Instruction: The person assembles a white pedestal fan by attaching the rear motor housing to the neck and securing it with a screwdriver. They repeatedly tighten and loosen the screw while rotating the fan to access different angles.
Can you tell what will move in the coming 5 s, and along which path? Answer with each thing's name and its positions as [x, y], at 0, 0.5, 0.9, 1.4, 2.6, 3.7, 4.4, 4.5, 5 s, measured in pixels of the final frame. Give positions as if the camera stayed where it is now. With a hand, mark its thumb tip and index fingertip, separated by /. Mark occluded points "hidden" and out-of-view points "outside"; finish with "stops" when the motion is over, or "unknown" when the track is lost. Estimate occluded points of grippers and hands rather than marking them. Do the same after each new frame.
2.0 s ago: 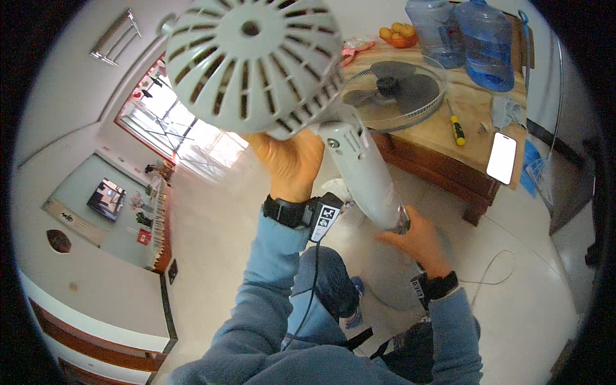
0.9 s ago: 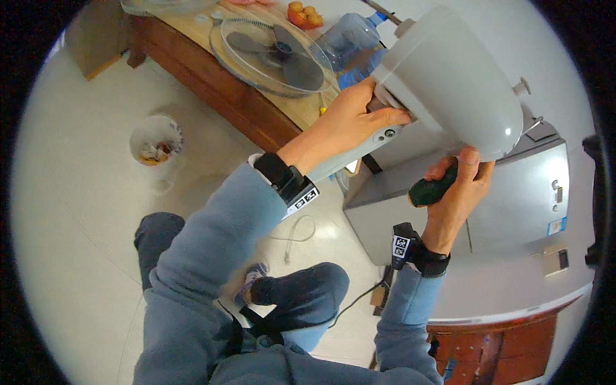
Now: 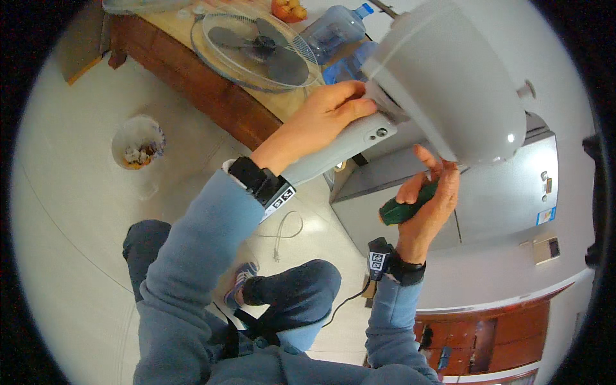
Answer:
white pedestal fan: [438, 94] [370, 90] [347, 65] [289, 12] outside [303, 8] [319, 10] [317, 14] [345, 52]
green and orange screwdriver: [424, 194] [344, 211] [284, 212] [262, 214] [259, 209] [267, 208] [273, 202] [273, 201] [399, 190]
left hand: [373, 108]/[372, 103] [348, 137]/[341, 118] [339, 146]/[324, 116] [334, 150]/[323, 112] [343, 151]/[329, 106] [356, 141]/[333, 115] [321, 100]/[310, 75] [322, 108]/[312, 79] [336, 119]/[317, 118]
right hand: [457, 170]/[437, 151] [344, 193]/[336, 187] [295, 198]/[279, 192] [263, 200]/[253, 198] [257, 197]/[250, 197] [265, 197]/[257, 196] [272, 192]/[264, 193] [271, 191]/[263, 191] [401, 178]/[402, 158]

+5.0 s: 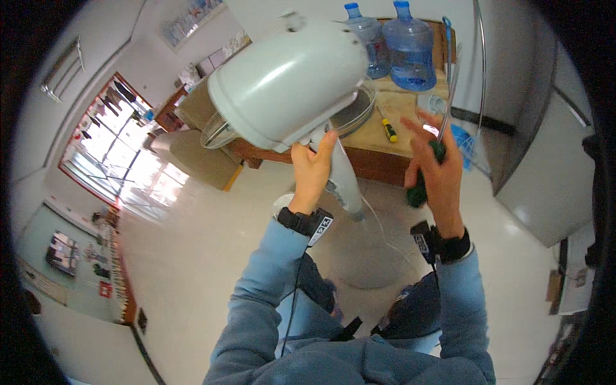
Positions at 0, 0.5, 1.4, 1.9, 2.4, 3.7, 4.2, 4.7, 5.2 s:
white pedestal fan: [292, 94] [338, 83] [346, 86] [352, 83] [328, 88] [295, 87] [278, 89] [264, 93] [244, 100]
green and orange screwdriver: [436, 152] [405, 123] [411, 145] [414, 136] [411, 154] [377, 196] [373, 196] [371, 198] [369, 207]
left hand: [334, 134]/[330, 141] [338, 143]/[316, 110] [355, 144]/[332, 107] [363, 145]/[342, 106] [323, 153]/[262, 97] [277, 134]/[229, 96] [258, 147]/[225, 105] [279, 146]/[288, 106] [268, 162]/[279, 107]
right hand: [415, 140]/[418, 115] [393, 73]/[392, 82] [404, 70]/[383, 95] [421, 74]/[388, 99] [404, 109]/[389, 106] [381, 198]/[363, 184] [378, 200]/[363, 184] [375, 202]/[359, 187] [370, 211]/[357, 201]

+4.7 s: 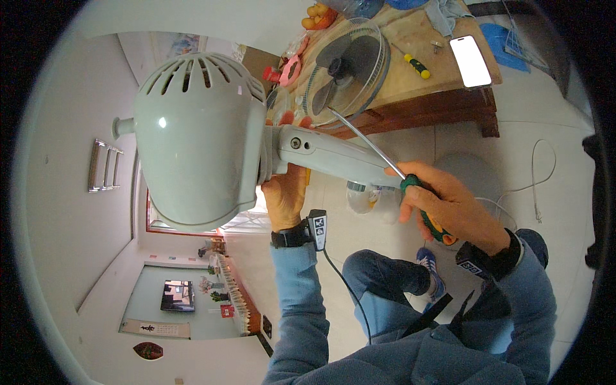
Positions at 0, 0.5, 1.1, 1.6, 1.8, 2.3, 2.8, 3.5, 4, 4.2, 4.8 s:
white pedestal fan: [212, 142] [202, 160] [226, 102] [266, 65] [273, 45] [240, 39] [230, 26] [218, 34] [228, 34] [223, 29] [239, 37]
green and orange screwdriver: [410, 183] [414, 190] [425, 182] [494, 106] [468, 35] [340, 53] [331, 79] [330, 95] [305, 92] [303, 97] [331, 43]
left hand: [260, 183]/[263, 122] [260, 204]/[257, 126] [241, 166]/[257, 124] [276, 151]/[315, 99] [304, 126]/[324, 94] [313, 132]/[326, 89] [320, 122]/[333, 85] [312, 148]/[311, 86] [295, 150]/[322, 91] [316, 139]/[331, 89] [272, 146]/[298, 84]
right hand: [414, 191]/[393, 172] [419, 195]/[403, 183] [421, 193]/[409, 175] [446, 115]/[430, 100] outside/[367, 3] outside/[305, 10] outside outside outside outside outside

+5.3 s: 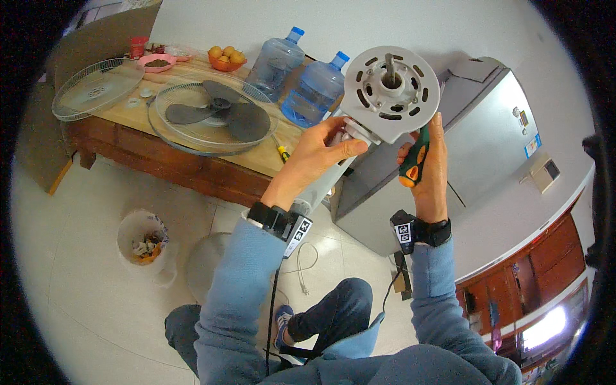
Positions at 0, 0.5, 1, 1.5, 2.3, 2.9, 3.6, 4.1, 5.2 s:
white pedestal fan: [387, 99] [391, 98] [373, 93] [364, 104] [384, 99] [393, 96] [388, 98] [392, 102] [383, 97]
green and orange screwdriver: [418, 152] [408, 150] [375, 194] [302, 161] [298, 159] [293, 156] stops
left hand: [364, 147]/[355, 127] [373, 137]/[360, 119] [358, 123]/[345, 111] [344, 122]/[328, 105] [370, 136]/[352, 119] [373, 137]/[357, 120] [376, 149]/[356, 117] [364, 161]/[354, 125] [342, 166]/[329, 135]
right hand: [439, 117]/[414, 123] [446, 120]/[421, 118] [372, 175]/[364, 176] [302, 165]/[305, 158] [445, 120]/[422, 102] [421, 102]/[410, 88] [416, 114]/[413, 115] [413, 120]/[424, 119] [410, 112]/[411, 110]

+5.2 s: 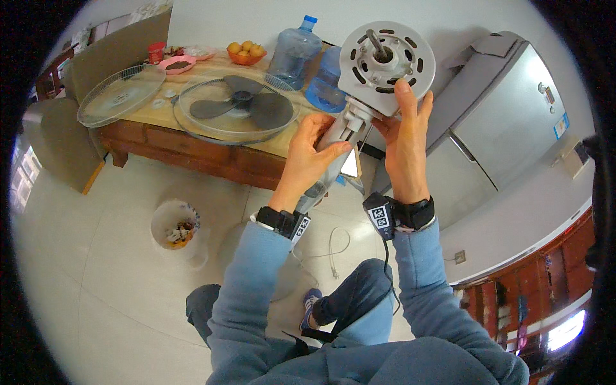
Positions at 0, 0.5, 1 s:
right hand: [406, 86]/[416, 86] [402, 108]/[436, 94] [410, 88]/[415, 80]

